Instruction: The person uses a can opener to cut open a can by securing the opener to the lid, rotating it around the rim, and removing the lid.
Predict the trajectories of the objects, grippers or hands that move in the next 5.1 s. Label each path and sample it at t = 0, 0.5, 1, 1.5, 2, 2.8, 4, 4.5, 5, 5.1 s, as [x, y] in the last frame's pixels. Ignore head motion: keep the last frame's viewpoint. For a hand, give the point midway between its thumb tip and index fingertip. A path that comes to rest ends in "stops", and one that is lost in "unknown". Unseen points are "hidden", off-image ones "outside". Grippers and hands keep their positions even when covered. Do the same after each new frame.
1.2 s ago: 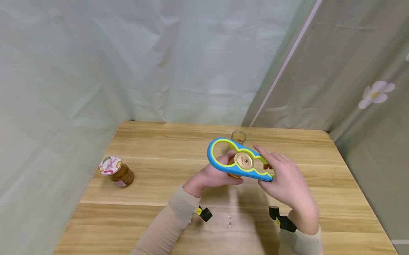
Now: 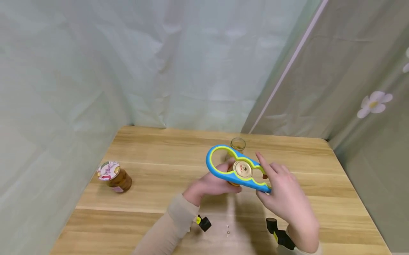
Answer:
blue and green jar opener: [239, 168] [238, 167] [238, 169] [237, 170] [238, 171] [237, 174] [238, 180] [237, 181] [240, 171] [242, 169]
gold jar lid with white underside: [242, 169] [240, 169] [241, 170] [240, 171] [240, 172] [240, 175] [241, 181] [241, 181] [244, 174] [245, 171]
left hand: [237, 179] [237, 178] [237, 180] [236, 181] [237, 185] [237, 189] [239, 194] [238, 195] [235, 187] [234, 187]
right hand: [252, 172] [249, 171] [248, 172] [248, 173] [248, 173] [249, 176] [248, 180] [249, 180] [250, 173] [252, 172]

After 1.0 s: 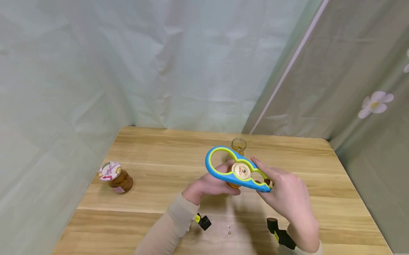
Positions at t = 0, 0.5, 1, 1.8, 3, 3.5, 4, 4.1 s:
blue and green jar opener: [239, 169] [238, 170] [239, 171] [238, 174] [239, 180] [238, 181] [241, 172] [242, 169]
gold jar lid with white underside: [242, 171] [241, 171] [241, 172] [241, 176] [242, 181] [242, 182] [244, 174] [246, 172]
left hand: [238, 180] [237, 182] [238, 185] [238, 189] [240, 195] [239, 195] [236, 187] [235, 187]

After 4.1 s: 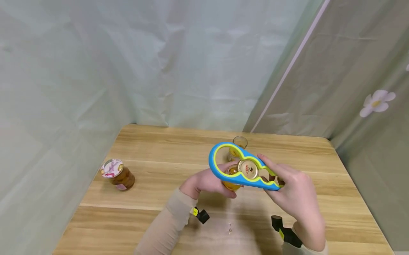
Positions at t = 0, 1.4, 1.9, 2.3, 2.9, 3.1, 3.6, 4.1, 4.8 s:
blue and green jar opener: [244, 167] [261, 153] [258, 153] [257, 154] [258, 155] [257, 155] [257, 155] [257, 156] [254, 157]
glass jar of orange fruit with green label: [233, 180] [211, 148] [207, 145] stops
gold jar lid with white underside: [248, 169] [263, 155] [261, 155] [259, 156] [260, 157] [260, 157] [260, 158] [259, 158] [257, 159]
left hand: [237, 185] [209, 148] [203, 144] [203, 145] [203, 145] [203, 144] [201, 142] [198, 140] [194, 130]
right hand: [255, 170] [269, 160] [266, 159] [265, 160] [266, 161] [266, 161] [265, 161] [265, 162] [262, 163]

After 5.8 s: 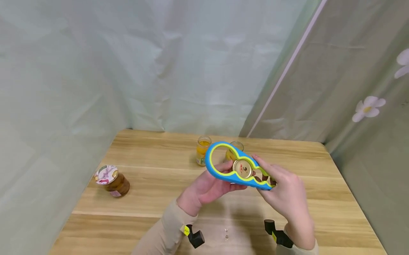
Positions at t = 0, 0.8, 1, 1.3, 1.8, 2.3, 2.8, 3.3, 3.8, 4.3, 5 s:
blue and green jar opener: [240, 166] [236, 171] [236, 172] [235, 174] [235, 174] [235, 174] [236, 173] [236, 174] [234, 177] [237, 174] [246, 168]
gold jar lid with white underside: [243, 169] [239, 174] [239, 175] [239, 176] [238, 177] [238, 176] [238, 175] [238, 175] [234, 179] [222, 173] [202, 163]
left hand: [232, 164] [235, 169] [233, 169] [233, 169] [230, 170] [229, 171] [230, 170] [230, 172] [225, 176] [217, 168] [201, 161]
right hand: [248, 170] [245, 174] [244, 175] [244, 176] [243, 177] [242, 177] [243, 175] [245, 175] [241, 179] [245, 176] [256, 171]

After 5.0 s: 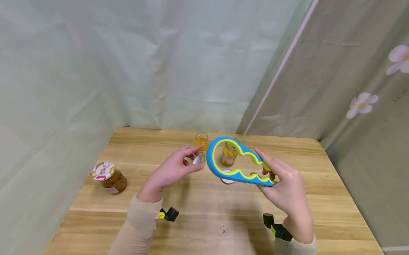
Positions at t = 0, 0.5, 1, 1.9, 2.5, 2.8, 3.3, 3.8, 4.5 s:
gold jar lid with white underside: [199, 159] [195, 163] [197, 170] [201, 173] stops
left hand: [197, 157] [194, 164] [195, 171] stops

